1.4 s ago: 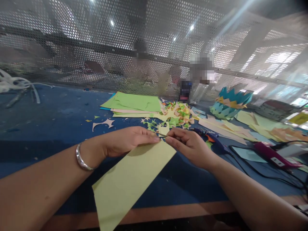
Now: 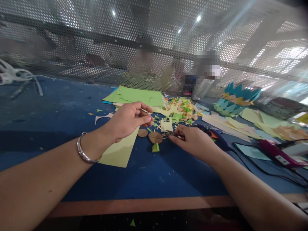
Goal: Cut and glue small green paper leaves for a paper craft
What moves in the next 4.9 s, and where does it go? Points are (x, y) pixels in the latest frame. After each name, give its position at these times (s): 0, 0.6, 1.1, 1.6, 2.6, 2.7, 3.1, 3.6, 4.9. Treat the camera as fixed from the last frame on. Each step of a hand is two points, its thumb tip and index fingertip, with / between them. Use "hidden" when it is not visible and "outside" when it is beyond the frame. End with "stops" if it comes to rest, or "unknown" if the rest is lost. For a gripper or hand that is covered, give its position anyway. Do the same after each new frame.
dark red-handled scissors: (175, 134) (173, 143) (174, 145) stops
thin yellow paper strip: (146, 112) (161, 139) (161, 138) (162, 135) (163, 134) (162, 135) (163, 134) (163, 132) (164, 132)
left hand: (154, 119)/(153, 114) (163, 130)/(163, 128) (164, 132)/(166, 127) (163, 127)/(156, 123) (167, 141)/(163, 129) (166, 139)/(162, 127) (164, 132)/(157, 120) stops
right hand: (171, 135)/(178, 137) (165, 143)/(164, 137) (167, 145)/(161, 142) (169, 140)/(166, 140) (165, 138)/(166, 137) (165, 138)/(165, 138) (167, 136)/(166, 137) (166, 136)/(166, 137) (167, 132)/(168, 131)

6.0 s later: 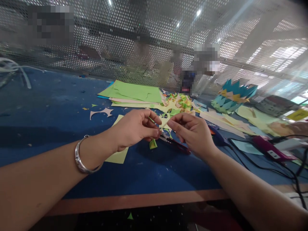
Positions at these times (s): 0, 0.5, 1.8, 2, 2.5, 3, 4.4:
thin yellow paper strip: (163, 125) (153, 113) (156, 116) (161, 117) (166, 118) (163, 117) (158, 127)
left hand: (163, 133)/(161, 125) (156, 117)/(153, 117) (159, 121)/(158, 117) (163, 120)/(159, 113) (167, 127)/(163, 120) (169, 127)/(160, 118) (161, 129)/(157, 127)
right hand: (167, 123)/(169, 125) (180, 125)/(182, 128) (171, 120)/(170, 120) (167, 119)/(166, 118) (168, 121)/(167, 122) (165, 121)/(167, 122) (161, 129)/(170, 137)

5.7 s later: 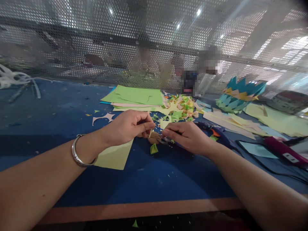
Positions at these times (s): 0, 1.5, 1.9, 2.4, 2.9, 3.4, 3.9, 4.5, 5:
thin yellow paper strip: (151, 132) (149, 128) (149, 126) (151, 128) (150, 130) (151, 128) (151, 127) (150, 125) (144, 118)
left hand: (157, 126)/(152, 132) (153, 125)/(151, 123) (152, 120)/(150, 125) (154, 125)/(152, 126) (153, 130)/(151, 127) (154, 131)/(151, 125) (153, 129)/(151, 123) (152, 128)/(153, 118) (147, 119)/(145, 111)
right hand: (163, 133)/(169, 140) (166, 128)/(169, 133) (166, 129)/(170, 134) (167, 128)/(170, 133) (165, 131)/(168, 133) (166, 130)/(168, 132) (166, 130)/(169, 132) (166, 127)/(169, 130) (169, 124)/(171, 127)

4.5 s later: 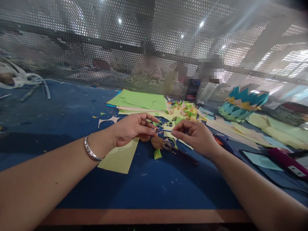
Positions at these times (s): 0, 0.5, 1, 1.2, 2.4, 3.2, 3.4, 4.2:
thin yellow paper strip: (156, 130) (150, 122) (148, 117) (149, 117) (164, 132) stops
left hand: (157, 133)/(158, 123) (152, 123)/(151, 116) (151, 118)/(148, 113) (151, 118)/(148, 113) (168, 135)/(162, 126) (166, 139)/(164, 131) stops
right hand: (172, 132)/(173, 136) (174, 129)/(176, 132) (175, 128)/(179, 132) (174, 132)/(177, 136) (169, 134)/(165, 133) (170, 134)/(168, 136) stops

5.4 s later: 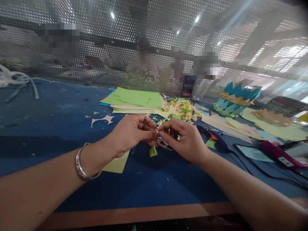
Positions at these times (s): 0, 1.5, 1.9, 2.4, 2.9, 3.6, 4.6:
thin yellow paper strip: (157, 131) (160, 130) (160, 128) (163, 127) (162, 124) (163, 124) hidden
small folded green paper leaves: (153, 152) (153, 152) (153, 152) (155, 153) (154, 127) (158, 125) (160, 126)
left hand: (163, 135)/(156, 129) (158, 134)/(152, 128) (151, 135)/(154, 128) (153, 152)/(159, 153) (158, 125)/(155, 126) (162, 132)/(158, 122) (161, 129)/(160, 124)
right hand: (162, 134)/(159, 132) (164, 131)/(163, 131) (165, 131)/(163, 130) (166, 131)/(165, 131) (166, 127)/(164, 128) (166, 126)/(166, 129) (163, 131)/(162, 130)

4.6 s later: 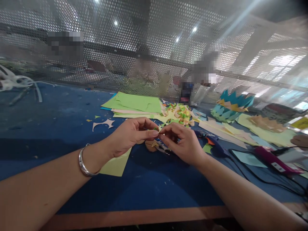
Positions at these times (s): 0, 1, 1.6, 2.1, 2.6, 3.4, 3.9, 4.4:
small folded green paper leaves: (159, 132) (160, 135) (157, 138) (160, 137) (158, 141) (154, 143) (156, 141) (154, 140)
left hand: (160, 134)/(159, 130) (160, 135)/(159, 132) (157, 140)/(158, 136) (158, 139)/(156, 138) (157, 142)/(156, 139) (154, 142)/(152, 140) (159, 140)/(157, 133) (155, 136)/(152, 132)
right hand: (162, 136)/(161, 135) (163, 138)/(161, 137) (163, 140)/(160, 138) (163, 140)/(160, 138) (162, 142)/(158, 140) (156, 143)/(155, 142) (160, 144)/(158, 142) (159, 144)/(158, 142)

